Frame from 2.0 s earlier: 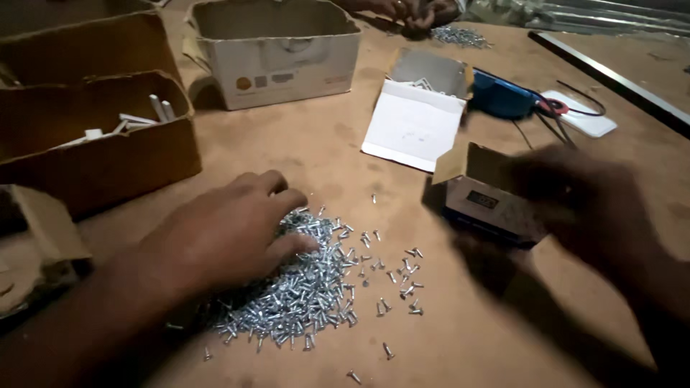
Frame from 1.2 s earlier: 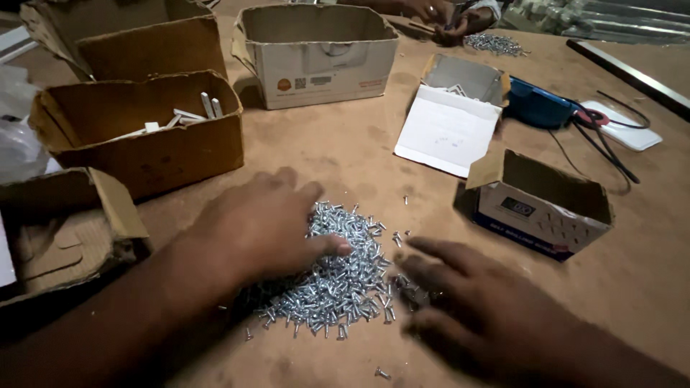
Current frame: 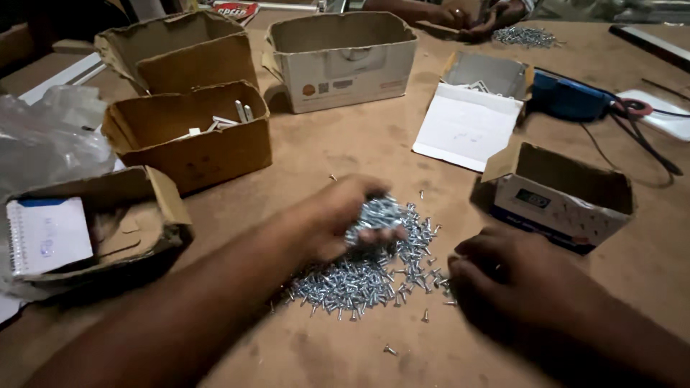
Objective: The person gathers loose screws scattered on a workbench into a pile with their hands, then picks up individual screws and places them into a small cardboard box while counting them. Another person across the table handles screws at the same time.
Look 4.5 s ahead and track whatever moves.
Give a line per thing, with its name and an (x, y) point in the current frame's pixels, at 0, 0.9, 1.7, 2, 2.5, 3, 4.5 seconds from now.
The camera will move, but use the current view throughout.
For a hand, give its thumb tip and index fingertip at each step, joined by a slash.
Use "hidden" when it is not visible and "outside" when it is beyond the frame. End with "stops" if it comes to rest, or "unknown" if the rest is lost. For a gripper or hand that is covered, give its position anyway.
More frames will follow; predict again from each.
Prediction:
handful of silver screws: (377, 216) (422, 246) (415, 251) (422, 254) (424, 264) (380, 209) (407, 256)
left hand: (387, 183)/(400, 217) (432, 216)/(445, 240) (430, 226)/(436, 243) (436, 229)/(443, 252) (431, 231)/(446, 257) (390, 185)/(401, 199) (417, 227)/(425, 248)
right hand: (453, 268)/(450, 263) (465, 249)/(455, 226) (507, 234)/(492, 225) (459, 261)/(447, 232) (460, 269)/(455, 253) (617, 161)/(621, 145) (565, 198)/(566, 178)

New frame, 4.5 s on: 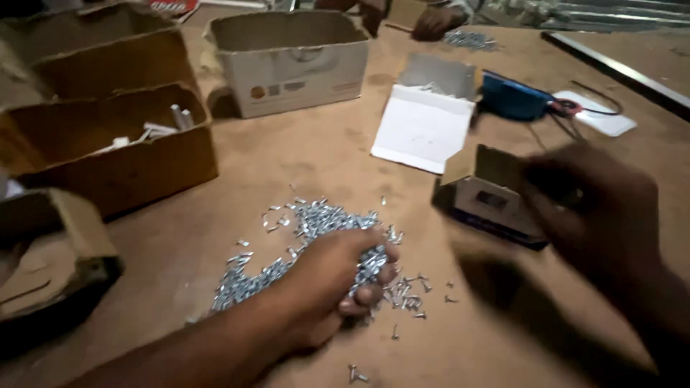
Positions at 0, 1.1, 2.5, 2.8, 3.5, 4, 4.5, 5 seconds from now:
handful of silver screws: (370, 266) (387, 281) (337, 212) (337, 214) (353, 237) (369, 254) (388, 282) (392, 295)
left hand: (379, 234)/(388, 256) (386, 258)/(404, 275) (336, 188)/(346, 199) (334, 186)/(344, 199) (354, 208)/(365, 221) (376, 226)/(383, 241) (394, 251)/(405, 270) (403, 268)/(411, 284)
right hand: (522, 192)/(522, 172) (385, 358)/(371, 311) outside outside (557, 162)/(553, 154) (543, 182)/(522, 160) (437, 335)/(382, 294) (461, 337)/(422, 306)

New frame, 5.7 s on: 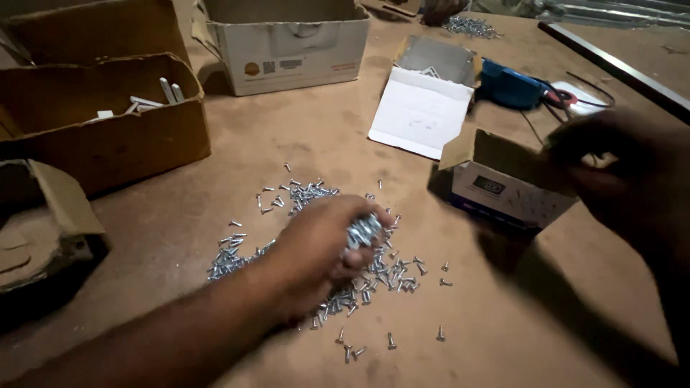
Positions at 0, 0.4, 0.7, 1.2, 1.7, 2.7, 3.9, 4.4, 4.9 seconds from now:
handful of silver screws: (363, 232) (387, 264) (374, 288) (387, 280) (377, 264) (386, 289) (368, 256) (380, 267) (369, 295)
left hand: (368, 210)/(385, 221) (393, 239)/(405, 258) (392, 246)/(400, 269) (394, 253)/(412, 273) (382, 243)/(399, 259) (397, 253)/(409, 278) (371, 233)/(394, 249) (378, 241)/(401, 263) (388, 254)/(404, 274)
right hand: (553, 160)/(555, 133) (456, 302)/(427, 249) (442, 336)/(389, 301) (455, 279)/(434, 247) (555, 149)/(549, 122) (446, 324)/(408, 295) (506, 206)/(483, 186) (454, 264)/(426, 225) (438, 342)/(390, 301)

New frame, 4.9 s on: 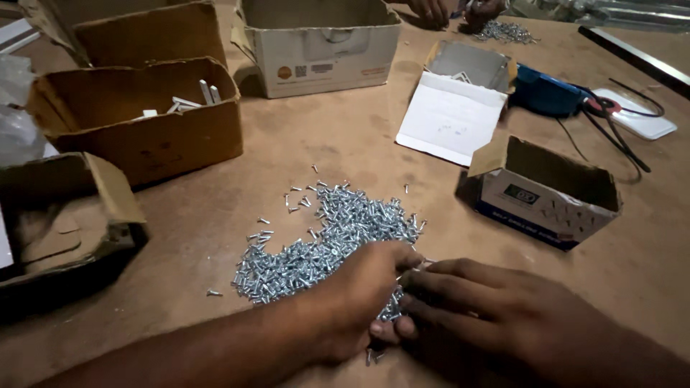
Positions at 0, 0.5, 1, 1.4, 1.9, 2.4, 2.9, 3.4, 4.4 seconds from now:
handful of silver screws: (394, 302) (402, 285) (390, 263) (404, 282) (405, 293) (404, 285) (400, 277) (409, 280) (464, 296)
left hand: (414, 262)/(430, 282) (412, 261)/(427, 284) (395, 238)/(413, 256) (424, 253)/(426, 269) (423, 262)/(432, 284) (421, 260)/(432, 284) (415, 253)/(426, 271) (420, 255)/(435, 277) (476, 205)/(493, 225)
right hand: (464, 355)/(416, 309) (548, 239)/(538, 212) (631, 132)/(627, 107) (466, 333)/(428, 280) (462, 356)/(427, 309) (581, 192)/(577, 173) (580, 178)/(576, 151) (582, 181)/(564, 164) (470, 232)/(423, 239)

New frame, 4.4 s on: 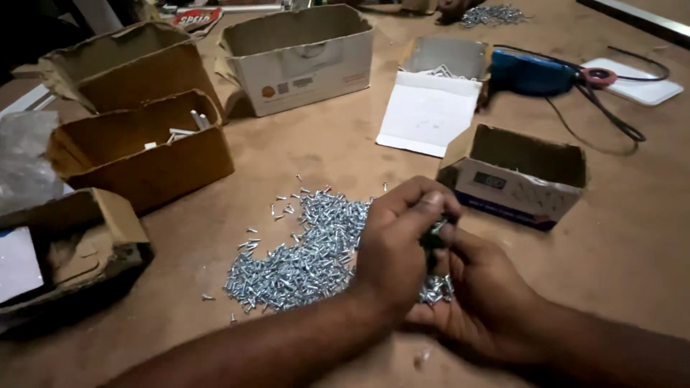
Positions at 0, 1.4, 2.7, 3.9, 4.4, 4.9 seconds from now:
pile of silver screws: (313, 257) (313, 257) (313, 257) (328, 214) (305, 263) (297, 205)
left hand: (434, 196)/(451, 213) outside (368, 205)/(366, 208) (371, 282)/(383, 250) (292, 229)/(319, 214) (331, 268)/(350, 255)
right hand: (442, 222)/(399, 233) (475, 176)/(483, 204) (486, 185)/(490, 208) (430, 282)/(409, 262) (503, 237)/(482, 221) (438, 321)/(400, 289)

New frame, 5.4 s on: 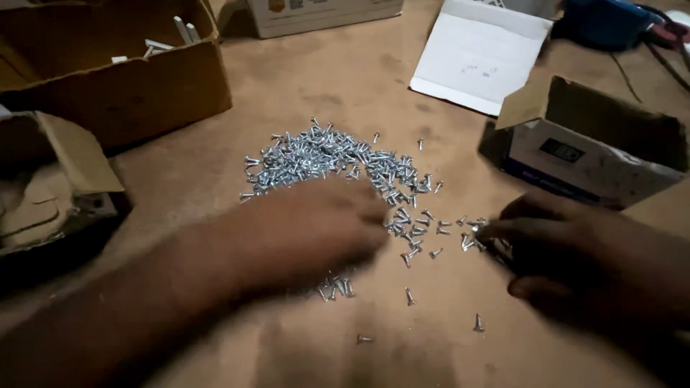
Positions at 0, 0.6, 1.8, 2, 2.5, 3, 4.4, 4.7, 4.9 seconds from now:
left hand: (355, 255)/(362, 251) (396, 290)/(413, 279) (386, 329)/(379, 303) (402, 311)/(393, 332) (404, 281)/(435, 264) (375, 247)/(405, 227) (454, 312)/(469, 252) (423, 271)/(443, 242) (373, 204)/(397, 182)
right hand: (518, 283)/(494, 242) (526, 287)/(479, 244) (560, 248)/(545, 234) (515, 312)/(489, 299) (532, 268)/(503, 231) (475, 276)/(461, 254) (538, 240)/(508, 214) (520, 264)/(490, 235) (537, 234)/(514, 208)

